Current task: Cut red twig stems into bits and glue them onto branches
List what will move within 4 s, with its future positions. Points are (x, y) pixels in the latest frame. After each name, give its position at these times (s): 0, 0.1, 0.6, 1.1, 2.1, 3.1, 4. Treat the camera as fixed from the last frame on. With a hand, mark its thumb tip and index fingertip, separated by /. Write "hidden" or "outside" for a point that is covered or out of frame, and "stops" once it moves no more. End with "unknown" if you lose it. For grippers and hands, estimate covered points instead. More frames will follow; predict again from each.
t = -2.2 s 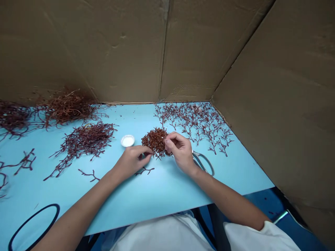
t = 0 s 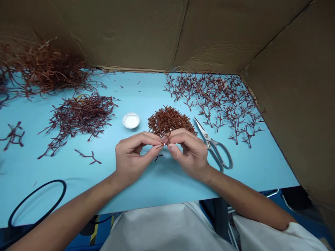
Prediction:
red forked branch: (167, 139) (167, 138) (164, 137) (165, 138) (184, 122) (188, 120) (184, 126)
left hand: (165, 146)/(163, 147) (165, 146)/(163, 146) (162, 143)/(160, 143) (162, 142)/(164, 143) (159, 136)/(160, 136) (169, 123)/(165, 126) (175, 129)/(172, 131)
right hand: (168, 145)/(167, 150) (168, 145)/(167, 149) (165, 143)/(164, 146) (168, 139)/(163, 136) (185, 119)/(184, 123) (187, 119)/(183, 121) (183, 126)/(180, 129)

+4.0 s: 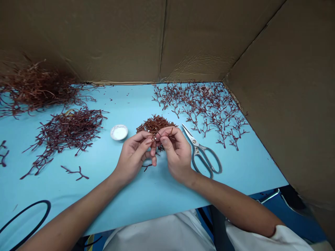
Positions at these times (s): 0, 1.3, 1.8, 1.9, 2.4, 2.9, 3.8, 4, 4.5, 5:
red forked branch: (164, 135) (153, 144) (153, 144) (155, 144) (157, 142) (159, 138) (152, 150) (152, 150) (153, 150) (151, 152)
small red twig bit: (153, 139) (150, 143) (143, 140) (142, 142) (132, 134) (139, 139) (146, 149) (146, 148) (146, 153) (147, 156)
left hand: (156, 139)/(155, 141) (153, 144)/(151, 143) (146, 140)/(143, 142) (143, 140)/(142, 143) (132, 134)/(131, 139) (140, 138)/(137, 142) (146, 150)/(142, 155) (146, 150)/(142, 155) (151, 151)/(143, 160) (149, 154)/(145, 161)
right hand: (162, 135)/(162, 138) (155, 144)/(154, 145) (155, 143)/(156, 145) (155, 144)/(156, 147) (151, 144)/(155, 146) (151, 142)/(153, 141) (151, 154)/(155, 156) (151, 154)/(156, 156) (150, 155)/(155, 156) (147, 158)/(153, 159)

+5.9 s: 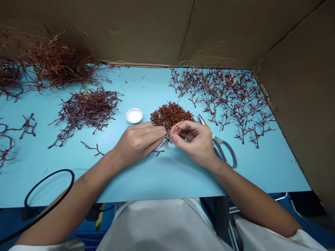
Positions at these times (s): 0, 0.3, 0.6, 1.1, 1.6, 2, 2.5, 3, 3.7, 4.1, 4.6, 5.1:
red forked branch: (172, 132) (171, 133) (177, 128) (182, 123) (157, 103) (157, 105) (165, 117) (166, 126) (166, 134) (164, 133) (165, 136) (165, 140)
small red twig bit: hidden hidden (169, 141) (169, 141) (169, 141) (167, 140) (171, 134) (169, 135) (168, 138) (167, 138) (166, 139) hidden
left hand: (163, 137)/(169, 138) (164, 137)/(169, 140) (161, 130)/(168, 128) (172, 137)/(168, 138) (157, 121)/(152, 122) (157, 122)/(152, 125) (168, 133)/(164, 135) (170, 135)/(164, 137) (166, 138)/(165, 138) (167, 137)/(164, 140) (166, 139)/(165, 143) (165, 141)/(164, 148)
right hand: (169, 136)/(175, 137) (169, 136)/(174, 138) (170, 132)/(178, 133) (174, 129)/(179, 130) (172, 138)/(171, 138) (171, 139)/(171, 142) (171, 132)/(174, 132) (171, 135)/(173, 135) (170, 137)/(170, 138) (169, 137)/(169, 138) (168, 138)/(168, 140) (169, 144)/(170, 144)

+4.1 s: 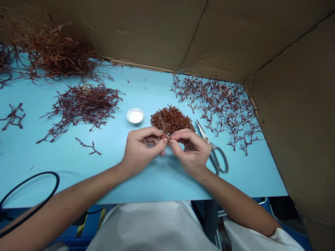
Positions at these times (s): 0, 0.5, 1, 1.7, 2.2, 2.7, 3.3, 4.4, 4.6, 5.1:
red forked branch: (166, 135) (167, 138) (167, 142) (196, 122) (249, 92) hidden hidden hidden hidden hidden
red forked branch: (152, 154) (152, 154) (152, 154) (152, 154) (152, 154) (152, 154) (152, 154) (157, 141) (158, 138) (162, 135)
left hand: (169, 140)/(166, 142) (167, 142)/(166, 145) (166, 143)/(164, 150) (186, 138)/(191, 124) (219, 130)/(219, 128) (173, 132)/(166, 137) (115, 111)/(116, 130) (117, 121)/(115, 145) (127, 125)/(123, 145) (131, 131)/(125, 149)
right hand: (170, 139)/(170, 141) (169, 141)/(170, 142) (171, 147)/(171, 146) (203, 124)/(197, 122) (250, 93)/(242, 97) (223, 97)/(214, 95) (157, 159)/(157, 153) (169, 143)/(166, 145) (171, 142)/(167, 144) (174, 141)/(170, 141)

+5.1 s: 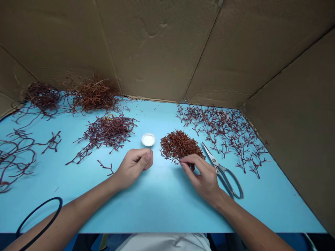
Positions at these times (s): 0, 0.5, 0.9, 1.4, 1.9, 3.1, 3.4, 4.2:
left hand: (151, 154)/(143, 171) (154, 155)/(146, 171) (154, 154)/(146, 170) (149, 152)/(140, 169) (146, 151)/(136, 171) (153, 161)/(149, 163) (151, 167)/(147, 176) (154, 164)/(150, 176)

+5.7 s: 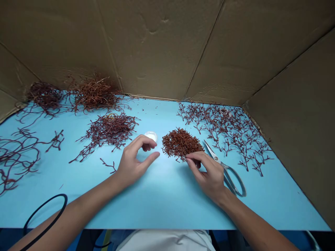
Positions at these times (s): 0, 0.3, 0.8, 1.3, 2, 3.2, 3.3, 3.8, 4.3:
red forked branch: (176, 156) (170, 153) (153, 133) (147, 134) (147, 133) (147, 135) (146, 136) (145, 137) (150, 135)
left hand: (157, 152)/(156, 149) (156, 146)/(158, 147) (142, 132)/(143, 134) (137, 129)/(139, 131) (136, 128)/(137, 131) (137, 132)/(139, 135) (137, 132)/(138, 135) (136, 131)/(137, 133) (141, 136)/(144, 137)
right hand: (189, 158)/(185, 159) (183, 155)/(180, 157) (164, 135)/(162, 136) (154, 136)/(154, 138) (153, 133)/(153, 133) (153, 137)/(154, 137) (152, 138)/(152, 138) (149, 139)/(150, 140) (161, 136)/(157, 136)

